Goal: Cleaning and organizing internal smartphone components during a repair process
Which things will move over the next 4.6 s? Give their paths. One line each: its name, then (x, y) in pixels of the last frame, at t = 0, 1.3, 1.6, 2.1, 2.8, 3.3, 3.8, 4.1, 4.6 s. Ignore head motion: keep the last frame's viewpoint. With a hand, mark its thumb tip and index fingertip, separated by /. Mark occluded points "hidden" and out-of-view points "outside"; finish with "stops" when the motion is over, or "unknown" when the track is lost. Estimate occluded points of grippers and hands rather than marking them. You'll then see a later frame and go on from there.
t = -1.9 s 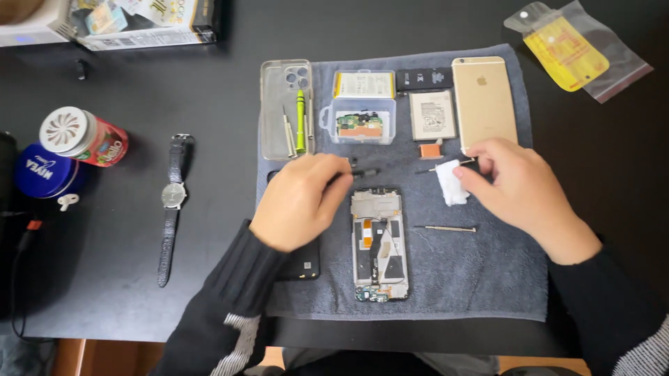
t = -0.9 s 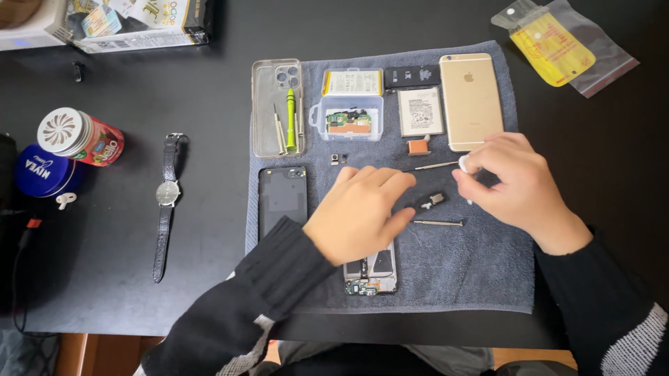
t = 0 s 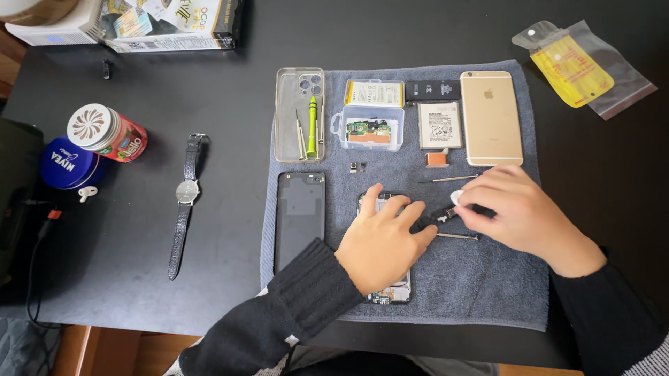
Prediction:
white cleaning wipe: (458, 198) (463, 205) (453, 209) (446, 201) stops
left hand: (421, 234)/(424, 235) (431, 278)/(432, 237) (429, 275)/(430, 232) stops
right hand: (459, 207)/(466, 214) (464, 210)/(454, 205) (450, 219)/(449, 207) (454, 208)/(445, 205) (453, 211)/(445, 211) (449, 213)/(443, 214) (452, 209)/(446, 210) (450, 210)/(449, 215) (451, 213)/(445, 216)

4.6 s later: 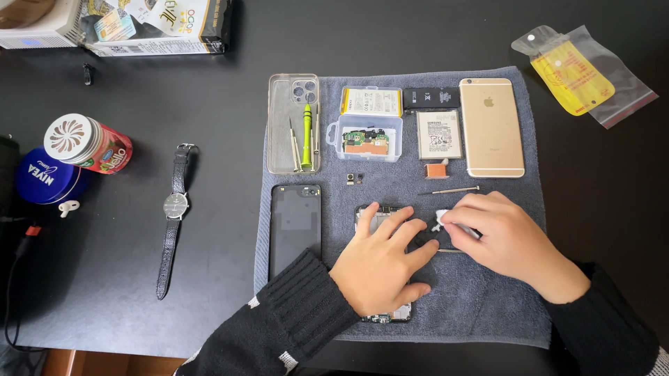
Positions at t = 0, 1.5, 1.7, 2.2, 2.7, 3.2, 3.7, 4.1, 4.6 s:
white cleaning wipe: (443, 217) (463, 216) (444, 230) (437, 229) (427, 238) (434, 236) (454, 227) (458, 223) (458, 220)
black phone speaker module: (433, 230) (444, 234) (432, 237) (427, 239) (419, 244) (421, 242) (433, 234) stops
left hand: (424, 291)/(434, 245) (425, 287)/(431, 248) (420, 269)/(431, 251) stops
right hand: (451, 225)/(445, 228) (477, 215)/(472, 221) (461, 234)/(448, 233) (450, 236)/(441, 235) (439, 242)/(428, 240) (441, 239)/(431, 236) (463, 227)/(452, 228) (466, 224)/(455, 224) (468, 222)/(455, 219)

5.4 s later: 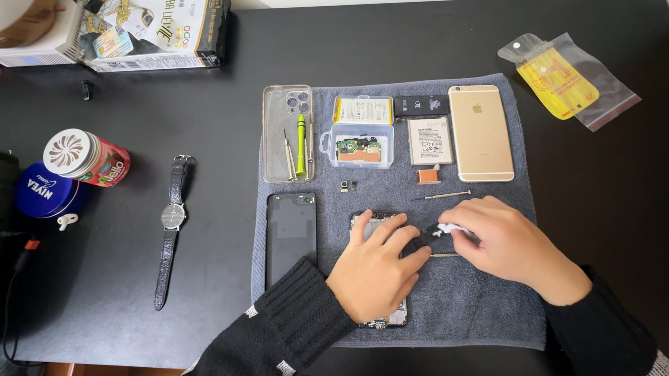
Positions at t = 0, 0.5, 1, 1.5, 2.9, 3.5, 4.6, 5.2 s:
white cleaning wipe: (450, 229) (439, 234) (454, 222) (450, 224) (451, 225) (448, 229) (462, 213) (441, 224)
black phone speaker module: (428, 236) (423, 239) (429, 234) (428, 235) (429, 236) (429, 236) (435, 216) (428, 237)
left hand: (416, 276)/(424, 256) (415, 275)/(424, 255) (416, 276)/(424, 254) (416, 277)/(425, 255) (415, 276)/(424, 256) (416, 276)/(425, 254) (417, 278)/(428, 235) (415, 283)/(429, 257)
right hand: (457, 229)/(445, 228) (447, 236)/(433, 235) (460, 226)/(448, 221) (459, 227)/(446, 225) (460, 228)/(446, 226) (457, 230)/(443, 229) (466, 215)/(453, 205) (450, 229)/(434, 218)

